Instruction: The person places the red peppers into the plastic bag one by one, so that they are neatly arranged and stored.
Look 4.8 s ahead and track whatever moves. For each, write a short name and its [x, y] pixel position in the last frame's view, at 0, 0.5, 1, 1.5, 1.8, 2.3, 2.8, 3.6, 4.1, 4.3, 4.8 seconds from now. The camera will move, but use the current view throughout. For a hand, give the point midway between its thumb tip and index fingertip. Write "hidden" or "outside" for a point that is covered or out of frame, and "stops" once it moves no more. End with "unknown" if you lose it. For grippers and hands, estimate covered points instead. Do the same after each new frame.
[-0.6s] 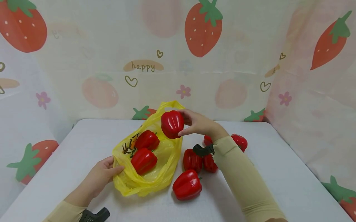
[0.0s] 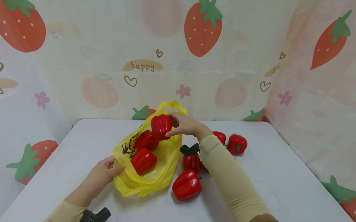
red bell pepper: [161, 126] [159, 128] [162, 131] [164, 132] [163, 133] [164, 137] [165, 140] [167, 144] stops
right hand: [163, 125] [161, 127] [163, 129] [164, 130] [164, 131] [165, 134] [165, 136] [169, 133] [173, 131] [177, 130] [192, 132]

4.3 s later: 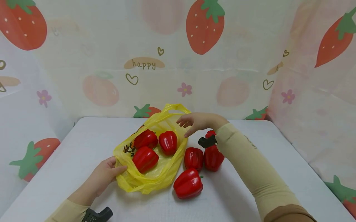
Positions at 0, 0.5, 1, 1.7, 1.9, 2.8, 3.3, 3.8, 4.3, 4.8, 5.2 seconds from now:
right hand: [178, 129] [193, 131] [207, 139] [210, 148] [209, 149] [210, 154] [212, 156] [211, 155] [213, 153] [211, 155] [214, 149]

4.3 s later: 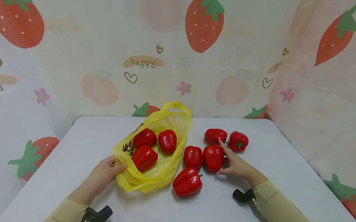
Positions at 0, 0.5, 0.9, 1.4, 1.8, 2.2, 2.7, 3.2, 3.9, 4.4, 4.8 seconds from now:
red bell pepper: [214, 158] [214, 157] [215, 151] [202, 140] [187, 133] [176, 125] [164, 129] [158, 138] [157, 143] [156, 146] [157, 150]
right hand: [212, 152] [211, 154] [213, 148] [201, 138] [187, 131] [176, 125] [166, 127] [160, 135] [159, 140] [158, 142] [160, 146]

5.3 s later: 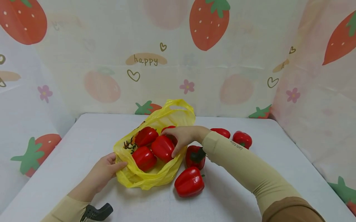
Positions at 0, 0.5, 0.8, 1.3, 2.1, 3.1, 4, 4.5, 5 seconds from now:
red bell pepper: [163, 149] [161, 145] [160, 143] [158, 139] [162, 144] stops
right hand: [165, 144] [163, 140] [162, 139] [162, 134] [167, 135] [177, 129] [198, 143] [197, 149] [193, 151]

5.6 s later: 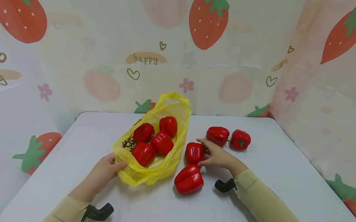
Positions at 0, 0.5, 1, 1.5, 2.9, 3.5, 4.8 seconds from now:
red bell pepper: [195, 154] [195, 152] [197, 150] [198, 139] [162, 142] [160, 151] [161, 161]
right hand: [193, 149] [194, 150] [196, 147] [197, 137] [164, 139] [162, 147] [161, 158]

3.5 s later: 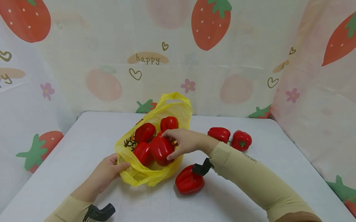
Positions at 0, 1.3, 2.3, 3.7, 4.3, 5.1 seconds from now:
red bell pepper: [162, 150] [162, 161] [160, 164] stops
right hand: [163, 147] [163, 158] [165, 150] [188, 161] [191, 168] [190, 170]

